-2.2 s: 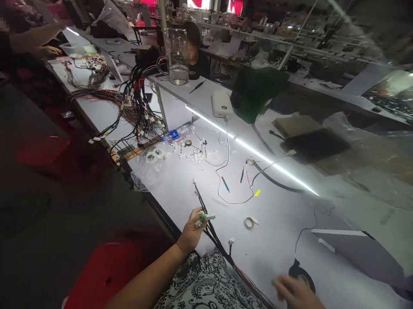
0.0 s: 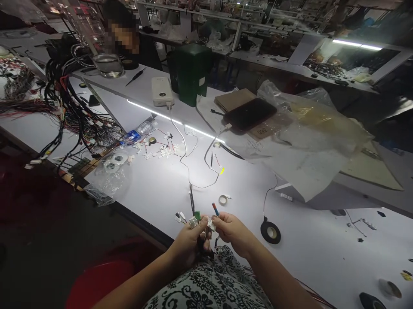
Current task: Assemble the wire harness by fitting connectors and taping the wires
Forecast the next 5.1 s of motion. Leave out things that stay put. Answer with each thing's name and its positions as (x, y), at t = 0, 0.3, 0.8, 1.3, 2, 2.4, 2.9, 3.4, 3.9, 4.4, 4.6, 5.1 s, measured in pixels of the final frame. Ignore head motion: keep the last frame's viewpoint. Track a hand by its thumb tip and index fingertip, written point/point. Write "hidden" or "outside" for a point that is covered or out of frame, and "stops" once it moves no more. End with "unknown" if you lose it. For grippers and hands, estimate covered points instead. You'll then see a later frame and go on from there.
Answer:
wire harness with white and green connectors: (203, 233) (202, 239) (206, 250) (206, 253) (206, 255) (206, 257) (206, 257) (206, 257) (206, 256) (206, 255) stops
blue and red pick tool: (216, 210) (247, 219) (254, 243) (245, 239) (242, 239) (241, 239) (240, 242) (240, 243) (240, 248) (237, 245) (239, 236) (237, 236)
left hand: (208, 219)/(211, 228) (208, 239)/(212, 237) (213, 250)/(216, 252) (213, 253)/(218, 256) (214, 256)/(218, 260) (215, 258)/(218, 262) (214, 259)/(217, 262) (213, 259)/(217, 260) (213, 259)/(216, 259) (212, 257)/(217, 263) (213, 254)/(216, 259) (212, 253)/(215, 253)
right hand: (212, 216)/(215, 225) (242, 215)/(229, 214) (229, 244)/(225, 238) (225, 249)/(226, 234) (224, 252)/(223, 236) (223, 252)/(223, 237) (224, 255)/(224, 246) (225, 257)/(224, 252) (225, 257)/(222, 255) (224, 254)/(222, 250) (224, 249)/(222, 240) (222, 248)/(221, 247)

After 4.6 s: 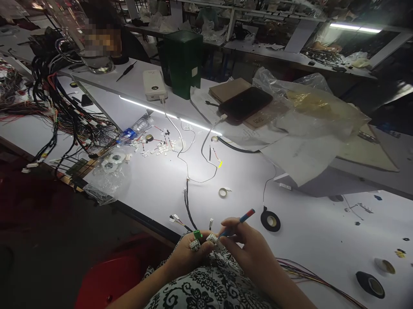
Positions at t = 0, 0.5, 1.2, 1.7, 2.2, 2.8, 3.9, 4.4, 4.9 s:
wire harness with white and green connectors: (206, 242) (207, 243) (208, 233) (203, 230) (199, 234) (200, 230) (200, 235) stops
blue and red pick tool: (237, 223) (235, 224) (221, 206) (213, 200) (230, 190) (258, 220) stops
left hand: (214, 244)/(217, 248) (212, 243)/(216, 243) (212, 230)/(219, 234) (209, 218)/(207, 221) (203, 221)/(200, 222) (196, 214)/(193, 206) (198, 219)/(201, 219) (196, 219)/(203, 218) (198, 219)/(204, 221)
right hand: (224, 238)/(222, 229) (222, 237)/(221, 237) (218, 219)/(226, 191) (210, 207)/(217, 185) (229, 196)/(231, 186) (206, 218)/(207, 221) (210, 229)/(214, 236) (208, 237)/(203, 241) (213, 235)/(215, 242)

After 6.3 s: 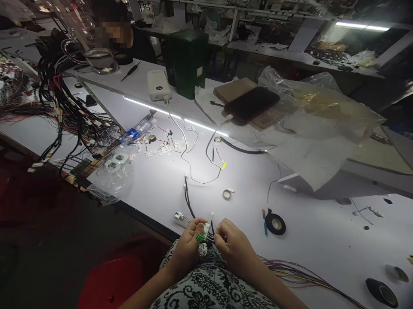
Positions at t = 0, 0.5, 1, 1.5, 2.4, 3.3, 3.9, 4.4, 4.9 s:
wire harness with white and green connectors: (208, 238) (209, 239) (211, 239) (210, 240) (211, 242) (212, 245) stops
left hand: (202, 224)/(207, 224) (206, 226)/(208, 226) (208, 228)/(208, 227) (208, 229)/(208, 229) (210, 228)/(210, 228) (214, 236)/(214, 236) (210, 227)/(212, 226) (212, 231)/(213, 230) (212, 233)/(212, 231)
right hand: (220, 236)/(221, 241) (220, 234)/(222, 239) (219, 233)/(220, 242) (220, 240)/(220, 247) (219, 240)/(219, 241) (220, 236)/(220, 243) (222, 243)/(225, 245) (220, 242)/(222, 245) (218, 244)/(221, 245)

